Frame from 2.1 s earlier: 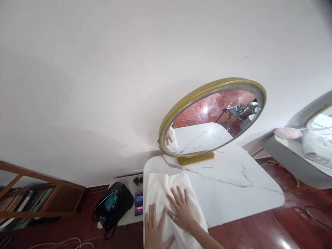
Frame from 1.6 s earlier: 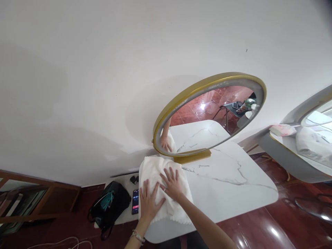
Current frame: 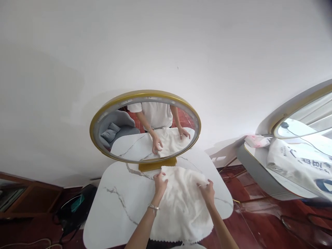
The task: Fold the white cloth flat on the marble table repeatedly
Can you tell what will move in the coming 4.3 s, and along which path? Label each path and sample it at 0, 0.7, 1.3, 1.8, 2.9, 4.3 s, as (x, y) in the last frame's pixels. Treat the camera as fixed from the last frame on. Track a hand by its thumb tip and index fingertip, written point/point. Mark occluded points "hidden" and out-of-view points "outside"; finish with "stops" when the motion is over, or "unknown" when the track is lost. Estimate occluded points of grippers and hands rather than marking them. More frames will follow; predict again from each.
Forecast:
white cloth with scalloped edges: (182, 204) (170, 130) (162, 115) (163, 113) (155, 114) (168, 160)
left hand: (165, 179)/(165, 174) (142, 134)/(138, 123) (155, 109)/(157, 94) (167, 111)/(168, 94) (151, 109)/(149, 94) (165, 158)/(173, 158)
right hand: (199, 182)/(205, 179) (204, 123)/(214, 120) (180, 113)/(185, 102) (174, 120)/(179, 106) (158, 113)/(165, 101) (177, 158)/(178, 155)

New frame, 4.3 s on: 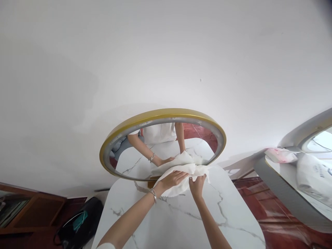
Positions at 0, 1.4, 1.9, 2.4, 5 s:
white cloth with scalloped edges: (183, 178) (174, 150) (169, 185) (168, 187) (153, 184)
left hand: (180, 176)/(189, 177) (161, 150)/(161, 140) (161, 180)/(165, 178) (159, 181)/(162, 181) (139, 186)/(141, 180)
right hand: (192, 176)/(193, 171) (174, 146)/(176, 136) (174, 177)/(167, 175) (173, 177)/(169, 177) (154, 180)/(149, 181)

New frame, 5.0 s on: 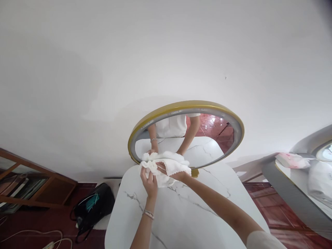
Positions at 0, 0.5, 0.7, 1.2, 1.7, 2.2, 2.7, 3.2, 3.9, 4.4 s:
white cloth with scalloped edges: (166, 173) (174, 177) (176, 170) (204, 137) (196, 170) (195, 173) (196, 174) (249, 212) (234, 207) (229, 198)
left hand: (152, 173)/(154, 168) (164, 179)/(167, 174) (165, 170)/(167, 165) (186, 134)/(195, 129) (186, 166)/(191, 164) (187, 173)/(190, 164) (185, 167)/(185, 165) (210, 192)/(209, 189) (219, 204)/(215, 189) (215, 190)/(210, 179)
right hand: (167, 169)/(162, 170) (179, 170)/(177, 170) unknown

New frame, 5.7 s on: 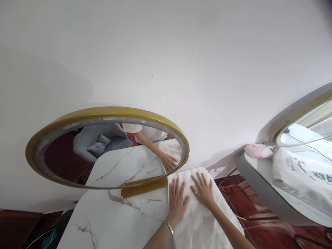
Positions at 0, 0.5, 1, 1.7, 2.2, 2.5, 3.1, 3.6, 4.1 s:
white cloth with scalloped edges: (198, 216) (200, 226) (195, 197) (199, 227) (193, 232) (169, 239) (147, 242) outside (153, 243)
left hand: (187, 196)/(185, 183) (194, 217)/(195, 200) (187, 184)/(188, 174) outside/(205, 247) outside/(192, 244) outside/(164, 244) outside outside outside
right hand: (192, 186)/(192, 176) (202, 213)/(202, 199) (203, 196)/(203, 185) (212, 237)/(212, 218) (197, 225)/(200, 208) unknown

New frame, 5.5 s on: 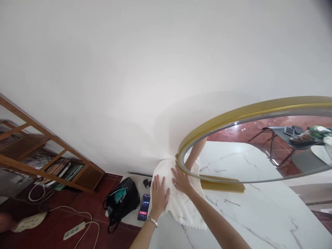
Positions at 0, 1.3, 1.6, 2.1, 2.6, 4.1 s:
white cloth with scalloped edges: (175, 195) (175, 198) (175, 199) (176, 233) (181, 237) (240, 235)
left hand: (166, 188)/(165, 176) (169, 181)/(165, 172) (168, 182)/(166, 172) (161, 237)/(162, 220) (166, 238)/(166, 221) (214, 209)/(217, 205)
right hand: (174, 179)/(172, 168) (177, 184)/(177, 174) (177, 184)/(180, 172) (176, 215)/(179, 199) (182, 220)/(183, 204) (254, 210)/(246, 203)

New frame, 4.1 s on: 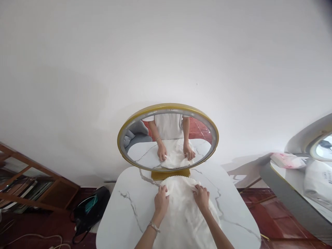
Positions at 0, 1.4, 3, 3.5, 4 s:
white cloth with scalloped edges: (183, 213) (188, 160) (190, 150) (181, 173) (186, 152)
left hand: (165, 196)/(167, 192) (179, 162)/(177, 160) (175, 145)/(176, 145) (171, 171)/(176, 169) (175, 148)/(177, 143)
right hand: (196, 191)/(193, 187) (192, 160)/(194, 156) unknown

